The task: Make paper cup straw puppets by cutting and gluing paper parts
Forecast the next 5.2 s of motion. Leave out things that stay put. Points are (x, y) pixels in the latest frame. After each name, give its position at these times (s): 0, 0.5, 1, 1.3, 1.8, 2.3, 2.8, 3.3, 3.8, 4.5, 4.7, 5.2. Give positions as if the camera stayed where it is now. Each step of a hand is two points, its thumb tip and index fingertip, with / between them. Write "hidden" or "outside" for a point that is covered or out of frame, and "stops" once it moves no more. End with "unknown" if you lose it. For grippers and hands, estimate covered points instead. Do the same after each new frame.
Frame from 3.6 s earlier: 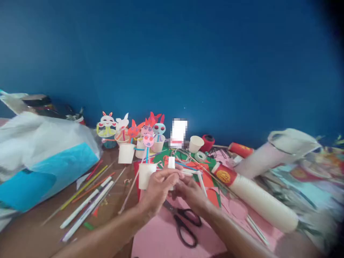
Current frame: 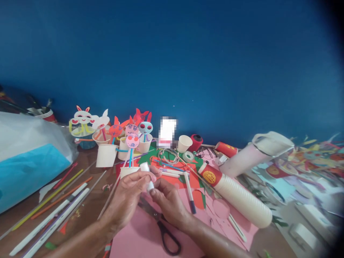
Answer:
white glue stick: (147, 176) (155, 186) (163, 194) (164, 194) (165, 196) (166, 198) (172, 196) (169, 200) (167, 204) stops
paper cup puppet with pink face and straw arms: (129, 173) (129, 173) (129, 173) (129, 173) (129, 173) (129, 173) (129, 173) (129, 173) (129, 173) (129, 173) (129, 173) (127, 183)
small pink paper cutout: hidden hidden (178, 182) (173, 185) (171, 193) (166, 194) (162, 196) (164, 201) hidden hidden hidden hidden
left hand: (149, 177)/(154, 181) (160, 187)/(164, 193) (169, 208)/(173, 218) (169, 209)/(173, 217) (169, 214)/(173, 223) (172, 214)/(175, 225) (163, 196)/(166, 200) (162, 201)/(165, 204) (153, 205)/(161, 215) (100, 200)/(110, 192) (102, 200)/(112, 191) (105, 210)/(116, 197)
right hand: (152, 190)/(151, 195) (179, 186)/(175, 177) (181, 181)/(178, 177) (176, 184)/(173, 181) (173, 194)/(170, 190) (171, 196)/(169, 193) (180, 185)/(174, 181) (172, 205)/(167, 204) (175, 201)/(172, 203) (144, 178)/(143, 183) (141, 170)/(140, 175) (136, 176)/(133, 180)

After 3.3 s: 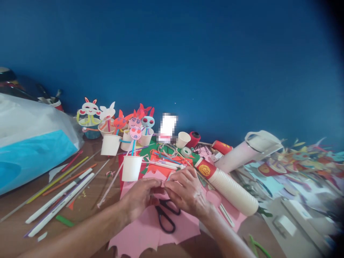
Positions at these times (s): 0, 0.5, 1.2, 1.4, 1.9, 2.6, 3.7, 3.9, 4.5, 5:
paper cup puppet with pink face and straw arms: (132, 168) (132, 168) (132, 168) (132, 168) (130, 169) (134, 175) (141, 173) (142, 172) (152, 178) (158, 187)
left hand: (161, 184)/(163, 187) (154, 185)/(160, 194) (105, 181)/(115, 176) (107, 182)/(115, 175) (110, 190)/(120, 180) (110, 173)/(116, 175) (111, 166)/(117, 163) (112, 166)/(118, 168) (133, 160)/(140, 160) (141, 164)/(142, 167)
right hand: (170, 187)/(166, 187) (172, 183)/(170, 186) (146, 163)/(145, 167) (144, 157)/(142, 161) (139, 163)/(136, 165) (143, 177)/(139, 179) (148, 176)/(145, 179) (149, 175)/(146, 177) (150, 159)/(147, 162) (143, 155)/(142, 159)

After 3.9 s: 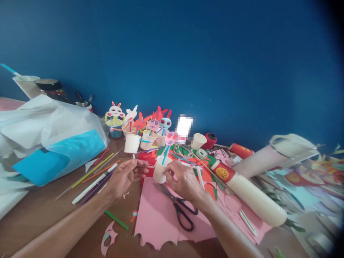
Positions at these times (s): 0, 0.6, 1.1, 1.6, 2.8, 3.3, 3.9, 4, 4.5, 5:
paper cup puppet with pink face and straw arms: (161, 169) (172, 176) (178, 184) (177, 185) (175, 187) (176, 186) (178, 185) stops
left hand: (138, 162)/(142, 164) (156, 158)/(161, 158) (163, 161)/(164, 164) (161, 159)/(164, 159) (159, 158)/(165, 161) (158, 157)/(163, 160) (160, 157)/(163, 161) (160, 158)/(164, 160) (162, 159)/(165, 161) (163, 161)/(165, 162)
right hand: (169, 173)/(167, 175) (172, 158)/(169, 160) (165, 153)/(164, 157) (163, 150)/(162, 155) (162, 154)/(161, 159) (164, 154)/(161, 158) (162, 154)/(158, 154) (162, 154)/(159, 155) (165, 151)/(159, 153) (163, 154)/(160, 157)

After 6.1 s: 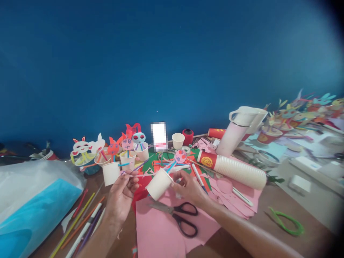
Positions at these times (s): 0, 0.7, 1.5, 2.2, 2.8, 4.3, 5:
paper cup puppet with pink face and straw arms: (160, 184) (148, 186) (149, 192) (151, 195) (153, 193) (151, 194) (153, 193)
small pink paper cutout: (125, 174) (100, 182) (95, 202) (111, 166) hidden hidden hidden
left hand: (130, 177)/(130, 173) (135, 180)/(136, 172) (142, 186)/(147, 182) (141, 186)/(143, 187) (146, 185)/(150, 180) (138, 180)/(143, 175) (141, 182)/(145, 176)
right hand: (172, 184)/(174, 181) (160, 183)/(159, 186) (160, 187)/(162, 193) (160, 195)/(160, 201) (159, 200)/(163, 203) (163, 181)/(160, 185) (163, 180)/(159, 178)

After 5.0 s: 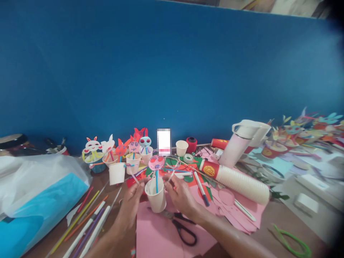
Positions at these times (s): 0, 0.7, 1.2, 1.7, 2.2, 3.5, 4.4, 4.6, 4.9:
paper cup puppet with pink face and straw arms: (156, 195) (158, 197) (159, 198) (159, 199) (158, 200) (159, 199) (155, 203) stops
right hand: (167, 183)/(163, 181) (168, 181)/(167, 190) (167, 179)/(170, 191) (165, 180)/(165, 186) (165, 181)/(165, 186) (165, 179)/(167, 184) (164, 188)/(162, 185) (164, 187)/(162, 189) (165, 185)/(163, 188)

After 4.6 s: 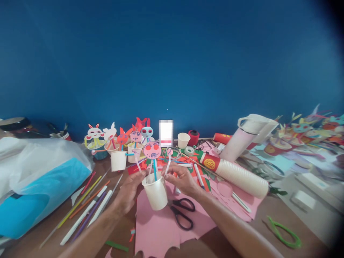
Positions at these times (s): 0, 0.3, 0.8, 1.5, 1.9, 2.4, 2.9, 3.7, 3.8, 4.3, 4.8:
paper cup puppet with pink face and straw arms: (155, 191) (157, 191) (158, 191) (157, 188) (157, 189) (157, 189) (156, 187) (154, 184) (155, 184) (154, 186) (155, 189)
left hand: (147, 172)/(153, 170) (148, 172)/(154, 169) (149, 173)/(155, 169) (148, 174)/(152, 167) (148, 174)/(152, 168) (148, 174)/(152, 168) (147, 174)/(151, 167) (143, 173)/(147, 165) (144, 173)/(147, 165) (144, 172)/(148, 166) (145, 172)/(150, 167)
right hand: (165, 175)/(163, 177) (166, 173)/(164, 176) (167, 171)/(164, 173) (166, 171)/(164, 170) stops

